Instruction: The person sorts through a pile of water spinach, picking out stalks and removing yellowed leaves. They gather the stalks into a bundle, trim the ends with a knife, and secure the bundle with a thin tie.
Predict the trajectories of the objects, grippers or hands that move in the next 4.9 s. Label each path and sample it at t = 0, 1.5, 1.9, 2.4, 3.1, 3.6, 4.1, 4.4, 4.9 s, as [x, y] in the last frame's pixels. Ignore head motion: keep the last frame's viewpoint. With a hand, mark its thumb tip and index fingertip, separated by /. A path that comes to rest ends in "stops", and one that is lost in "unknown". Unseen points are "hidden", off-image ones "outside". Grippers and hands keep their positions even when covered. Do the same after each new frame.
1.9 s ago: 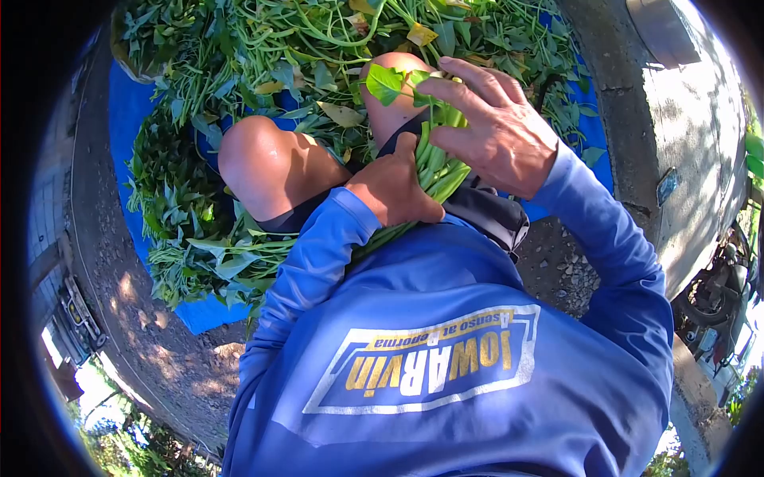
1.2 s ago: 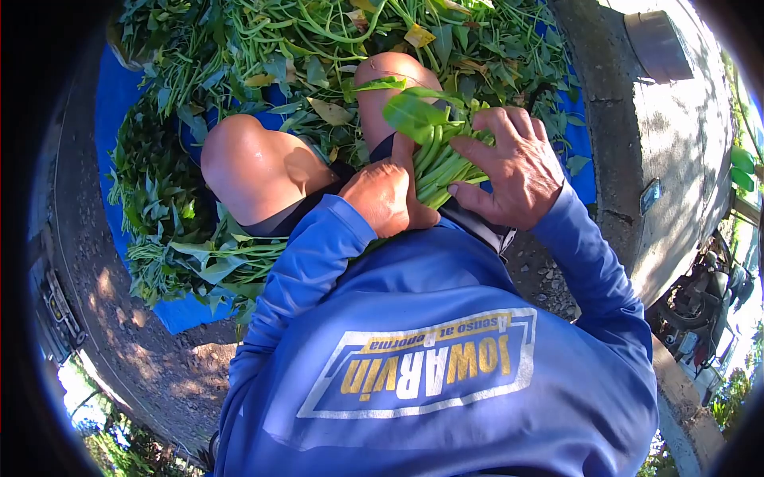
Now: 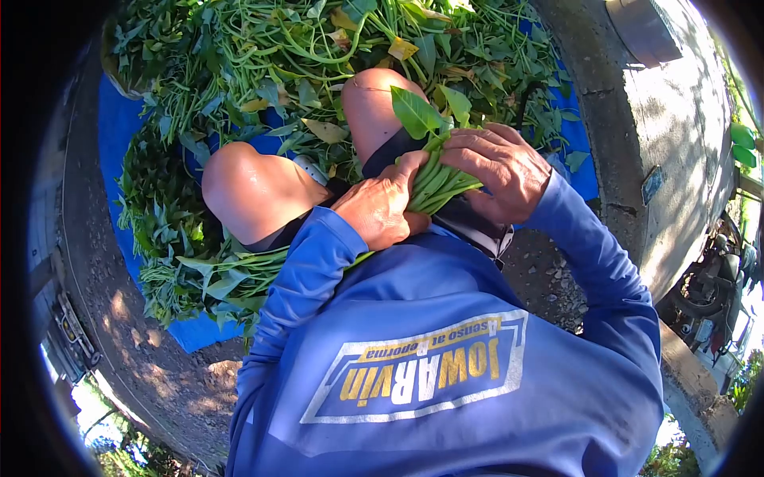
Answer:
bundle of water spinach stalks: [418, 203] [361, 205] [322, 205] [305, 199] [310, 192] [289, 224] [299, 208] [336, 210] [311, 207]
left hand: [422, 223]/[421, 156] [401, 207]/[401, 159] [346, 196]/[360, 149] [316, 161]/[334, 139] [336, 175]/[342, 137] [292, 193]/[314, 146] [330, 183]/[339, 141] [375, 191]/[380, 162] [377, 168]/[322, 87]
right hand: [480, 188]/[449, 157] [357, 107]/[352, 75] [419, 121]/[406, 117] [379, 110]/[370, 103] [376, 84]/[375, 61] [324, 148]/[335, 133] [322, 111]/[349, 88] [334, 79]/[297, 62] [282, 52]/[296, 44]

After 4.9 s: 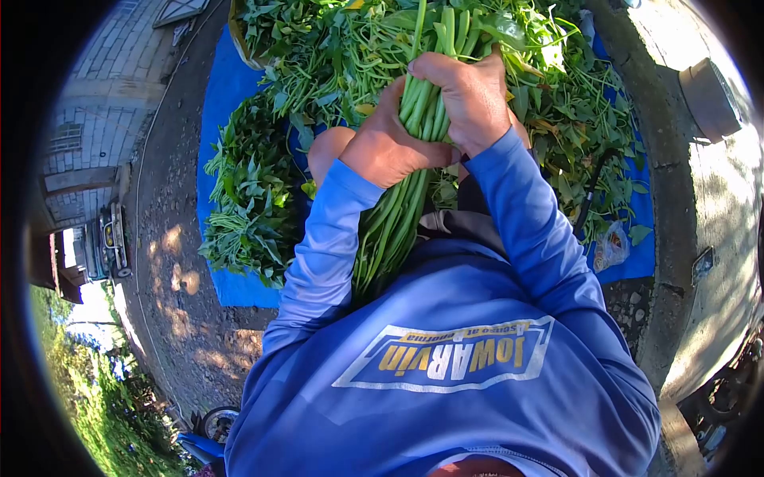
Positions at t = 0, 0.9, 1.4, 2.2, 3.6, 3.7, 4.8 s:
bundle of water spinach stalks: [408, 173] [162, 224] [494, 170] [508, 174] [468, 141] [470, 141] [407, 179]
curved knife with red handle: [586, 203] [588, 199] [601, 223] [619, 178] [587, 193] stops
left hand: [463, 157]/[437, 95] [125, 176]/[135, 139] [526, 195]/[522, 173] [547, 181]/[553, 158] [502, 126]/[511, 112] [505, 127]/[514, 113] [431, 160]/[448, 131]
right hand: [417, 61]/[426, 60] [567, 228]/[578, 231] [592, 230]/[591, 232] [634, 235]/[627, 215] [569, 150]/[569, 126] [570, 141]/[562, 106] [417, 76]/[425, 34]

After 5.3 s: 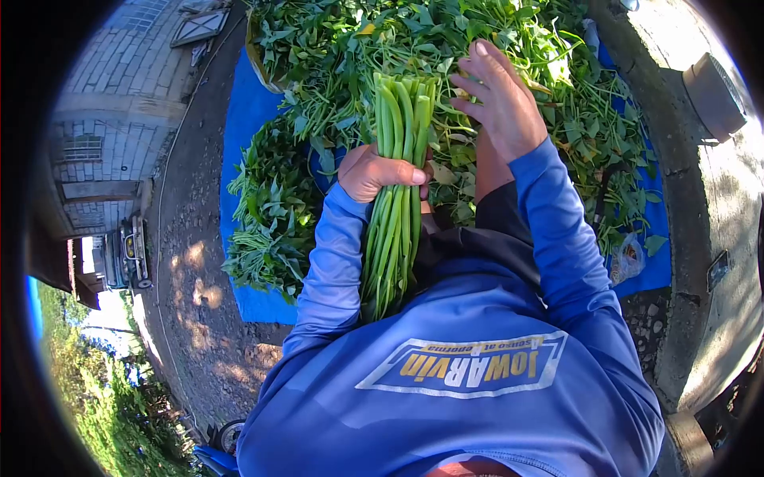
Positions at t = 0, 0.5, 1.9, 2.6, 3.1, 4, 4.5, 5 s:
bundle of water spinach stalks: [394, 203] [398, 197] [368, 191] [222, 237] [475, 242] [477, 234] [458, 235] [457, 227]
left hand: [417, 176]/[428, 156] [408, 166]/[422, 150] [394, 156]/[397, 135] [192, 201]/[205, 167] [499, 230]/[493, 214] [499, 234]/[498, 221] [490, 235]/[491, 228] [463, 147]/[493, 168]
right hand: [482, 53]/[476, 48] [424, 119]/[423, 122] [386, 89]/[424, 44] [587, 225]/[585, 223] [631, 273]/[632, 270] [655, 254]/[659, 248] [476, 187]/[487, 171] [470, 189]/[474, 157]

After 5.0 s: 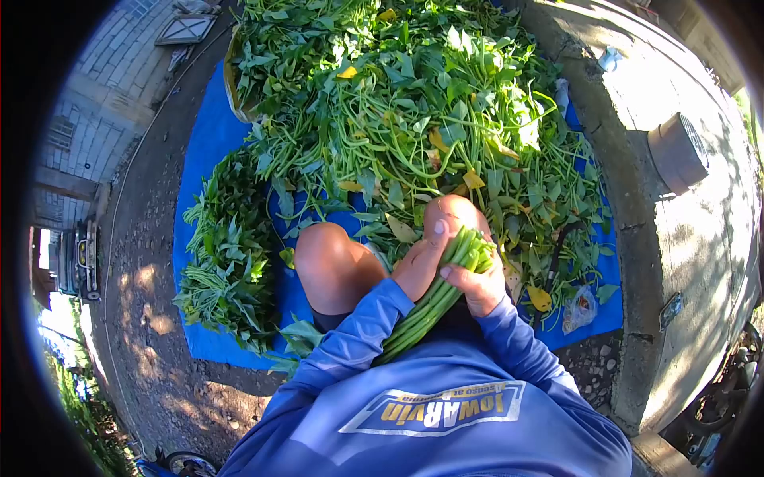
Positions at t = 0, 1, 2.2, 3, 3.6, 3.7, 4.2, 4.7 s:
bundle of water spinach stalks: [430, 304] [459, 303] [464, 303] [435, 305] [412, 310] [419, 312] [419, 318] [399, 294]
thin green tie: hidden hidden [537, 263] [453, 294] [441, 279] [447, 282] [453, 290] [418, 260]
left hand: [442, 228]/[464, 244] [470, 255]/[456, 264] [470, 229]/[459, 267] [436, 260]/[441, 268] [447, 312]/[444, 282] [457, 315]/[455, 288] [454, 322]/[443, 290] [423, 290]/[433, 263]
right hand: [447, 272]/[451, 237] [472, 291]/[486, 256] [557, 286]/[525, 242] [509, 293]/[483, 291] [529, 262]/[530, 243] [519, 263]/[516, 241] [491, 275]/[494, 269] [480, 257]/[485, 221]

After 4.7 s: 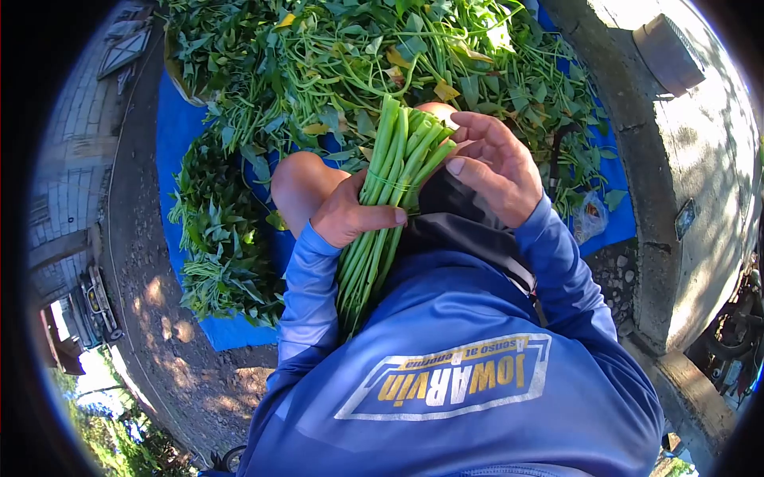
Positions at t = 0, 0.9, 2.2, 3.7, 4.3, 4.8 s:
bundle of water spinach stalks: [375, 227] [342, 239] [351, 236] [261, 253] [136, 255] [198, 300]
thin green tie: [389, 182] [329, 201] [328, 200] [186, 261] hidden hidden
left hand: [400, 215]/[409, 183] [351, 243]/[360, 193] [341, 247]/[355, 209] [208, 302]/[212, 243] [69, 297]/[68, 298] [146, 325]/[138, 325]
right hand: [459, 162]/[457, 120] [394, 134]/[387, 79] [328, 106]/[332, 76] [289, 67]/[286, 50] [462, 109]/[458, 99] [490, 119]/[492, 132]

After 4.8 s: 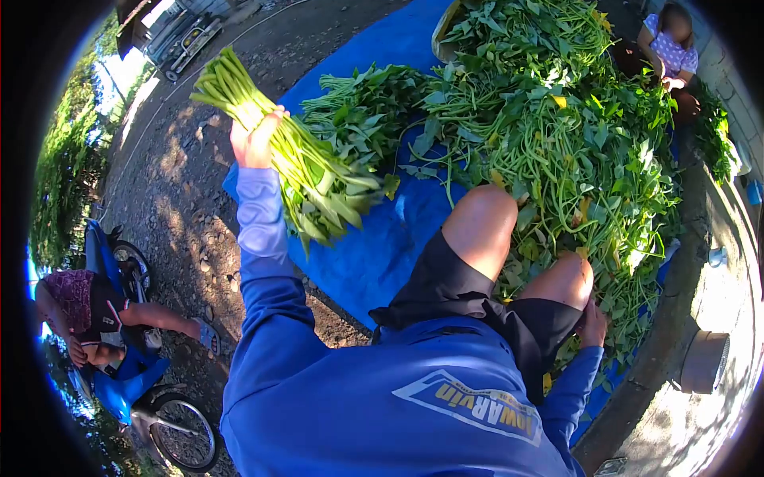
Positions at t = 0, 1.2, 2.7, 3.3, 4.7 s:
bundle of water spinach stalks: [296, 153] [327, 146] stops
single water spinach stalk: hidden hidden [631, 244] [603, 184] [587, 131]
left hand: [274, 112]/[265, 101] [437, 218]/[441, 235] [583, 161]/[574, 159] [609, 174]/[601, 183] [591, 136]/[585, 141]
right hand: [590, 300]/[581, 306] [575, 343]/[571, 345] [625, 229]/[623, 233] [600, 208]/[603, 196] [591, 221]/[609, 231]

